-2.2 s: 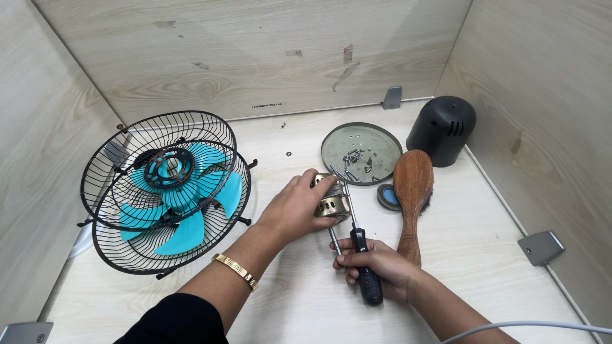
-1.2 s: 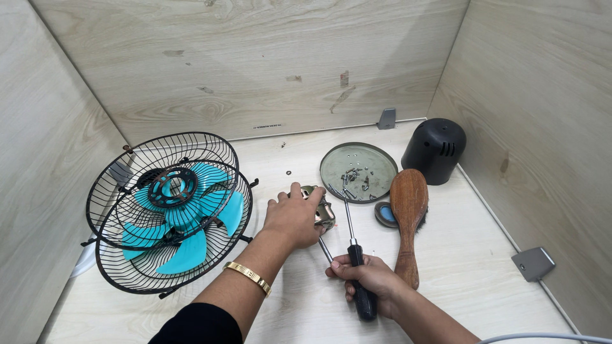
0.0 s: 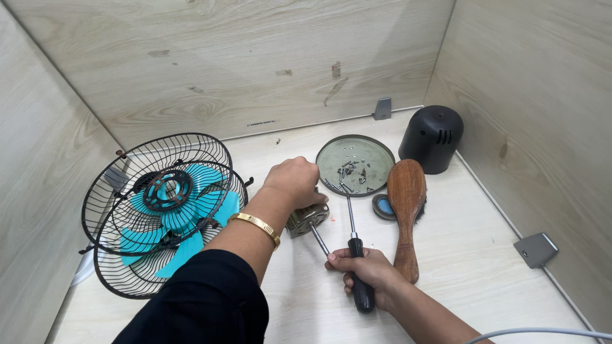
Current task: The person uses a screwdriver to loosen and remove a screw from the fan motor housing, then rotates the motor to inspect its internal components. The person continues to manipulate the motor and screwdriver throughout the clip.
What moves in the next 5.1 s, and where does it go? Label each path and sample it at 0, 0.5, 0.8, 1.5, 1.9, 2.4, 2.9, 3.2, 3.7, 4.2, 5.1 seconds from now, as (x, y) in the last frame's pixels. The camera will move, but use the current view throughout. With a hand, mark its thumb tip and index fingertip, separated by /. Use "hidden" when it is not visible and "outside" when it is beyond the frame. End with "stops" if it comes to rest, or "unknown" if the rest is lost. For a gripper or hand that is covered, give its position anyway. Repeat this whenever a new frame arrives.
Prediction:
black-handled screwdriver: (356, 249) (353, 248) (355, 249) (359, 252) (357, 224) (356, 238) (348, 241) (350, 241) (351, 240) (347, 240) (347, 233)
left hand: (321, 203)/(307, 193) (319, 201)/(310, 190) (317, 199)/(310, 188) (316, 196)/(305, 183) (308, 191)/(298, 186) (319, 222)/(299, 187) (317, 227)/(300, 186) stops
right hand: (330, 259)/(332, 262) (328, 258)/(330, 262) (327, 257)/(333, 264) (334, 253)/(343, 269) (356, 228)/(349, 232) (349, 237)/(353, 240) (342, 243)/(353, 240) (344, 248)/(355, 239) (346, 248)/(363, 242) (339, 239)/(350, 246) (342, 242)/(359, 230)

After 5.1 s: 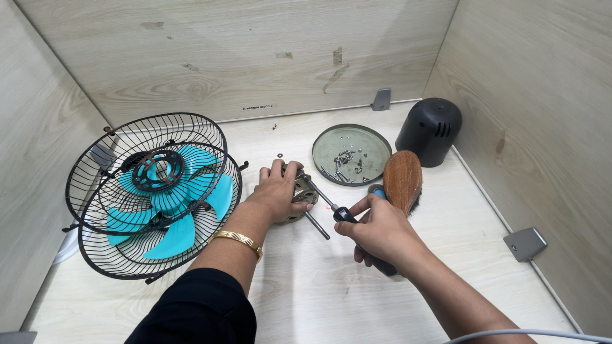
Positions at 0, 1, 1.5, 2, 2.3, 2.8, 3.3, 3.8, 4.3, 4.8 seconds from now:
right hand: (341, 228)/(358, 218) (342, 224)/(342, 224) (345, 229)/(358, 232) (340, 219)/(344, 235) (342, 238)/(347, 237) (338, 225)/(338, 237) (337, 235)/(350, 235) (338, 217)/(326, 232) (339, 220)/(344, 235) (338, 226)/(346, 239)

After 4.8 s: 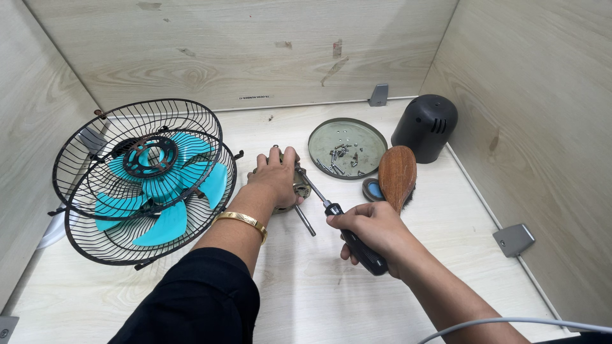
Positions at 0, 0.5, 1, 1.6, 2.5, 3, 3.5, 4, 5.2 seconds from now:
black-handled screwdriver: (338, 218) (340, 223) (338, 224) (335, 221) (339, 219) (333, 213) (337, 218) (338, 215) (326, 224)
right hand: (334, 221)/(341, 233) (335, 222)/(342, 226) (340, 219)/(330, 234) (334, 212)/(328, 226) (325, 217)/(340, 243) (332, 197)/(314, 215) (330, 215)/(336, 229) (342, 202)/(326, 215) (321, 202)/(322, 229)

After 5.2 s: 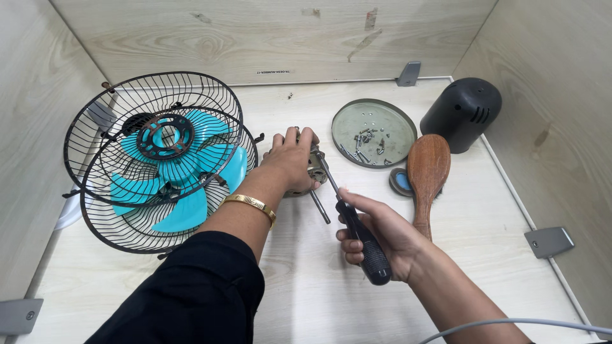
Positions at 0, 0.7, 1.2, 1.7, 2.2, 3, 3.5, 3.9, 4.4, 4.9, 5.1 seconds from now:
black-handled screwdriver: (349, 214) (356, 212) (352, 214) (360, 210) (357, 206) (349, 210) (354, 197) (355, 207) stops
left hand: (317, 192)/(316, 146) (316, 191)/(317, 146) (317, 193)/(317, 140) (319, 190)/(315, 144) (320, 189)/(314, 142) (317, 187)/(312, 134) (318, 186)/(313, 132) (317, 187)/(311, 134) (318, 183)/(322, 132) (315, 185)/(321, 132) (315, 186)/(315, 134)
right hand: (345, 191)/(344, 219) (357, 202)/(344, 221) (342, 211)/(351, 224) (353, 205)/(352, 223) (358, 194)/(340, 216) (343, 201)/(339, 218) (355, 186)/(331, 191) (344, 202)/(353, 208) (355, 187)/(350, 202) (352, 185)/(346, 204) (340, 197)/(341, 212)

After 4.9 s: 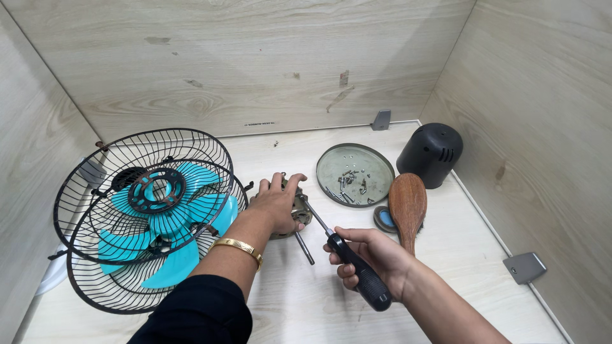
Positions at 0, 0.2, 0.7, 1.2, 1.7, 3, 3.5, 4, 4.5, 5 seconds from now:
metal fan motor with shaft: (291, 209) (292, 209) (290, 209) (290, 208) (293, 210) (296, 224) (293, 225) (287, 222) (290, 224) (290, 218)
black-handled screwdriver: (341, 248) (342, 249) (333, 253) (340, 243) (366, 263) (371, 264) (369, 261) (364, 266) stops
long silver screw: hidden hidden hidden hidden hidden hidden hidden hidden (344, 202) (347, 189)
left hand: (303, 231)/(307, 180) (303, 231)/(301, 182) (305, 231)/(306, 185) (304, 230)/(307, 180) (299, 233)/(295, 187) (319, 230)/(288, 191) (313, 213)/(304, 202) (322, 212)/(303, 212) (316, 206)/(307, 210) (317, 202)/(309, 209)
right hand: (337, 230)/(333, 248) (327, 242)/(329, 257) (322, 240)/(320, 261) (340, 222)/(328, 241) (352, 269)/(354, 264) (362, 285)/(373, 249) (360, 282)/(369, 247) (364, 233)/(368, 228) (348, 206)/(352, 204) (353, 196)/(357, 198)

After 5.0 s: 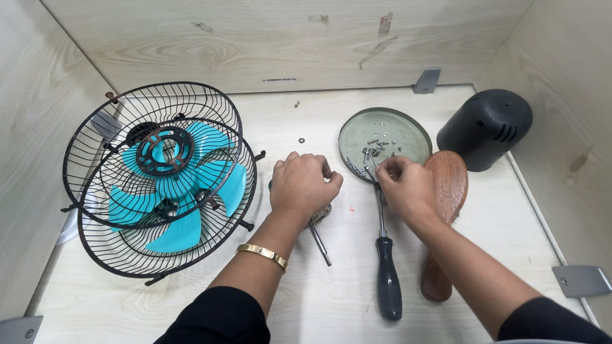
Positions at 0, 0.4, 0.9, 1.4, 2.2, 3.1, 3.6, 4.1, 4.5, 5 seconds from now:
metal fan motor with shaft: (304, 194) (301, 195) (306, 203) (309, 205) (308, 202) (308, 201) (309, 201) (309, 205) (305, 204) (295, 213)
long silver screw: (373, 162) (364, 184) (337, 189) (326, 196) (322, 195) (324, 193) hidden hidden hidden hidden
left hand: (336, 178)/(326, 184) (338, 181)/(320, 173) (335, 226)/(303, 167) (320, 223)/(310, 175) (321, 222)/(312, 181) (322, 221)/(312, 181) (319, 224)/(312, 177) (313, 234)/(314, 183) (296, 243)/(322, 195) (287, 250)/(312, 211)
right hand: (380, 171)/(384, 173) (361, 193)/(365, 184) (337, 200)/(342, 193) (326, 199)/(330, 196) (325, 203)/(325, 194) (328, 200)/(333, 188) (322, 195)/(328, 172) (318, 196)/(318, 172) (313, 218)/(329, 208) (299, 230)/(310, 185)

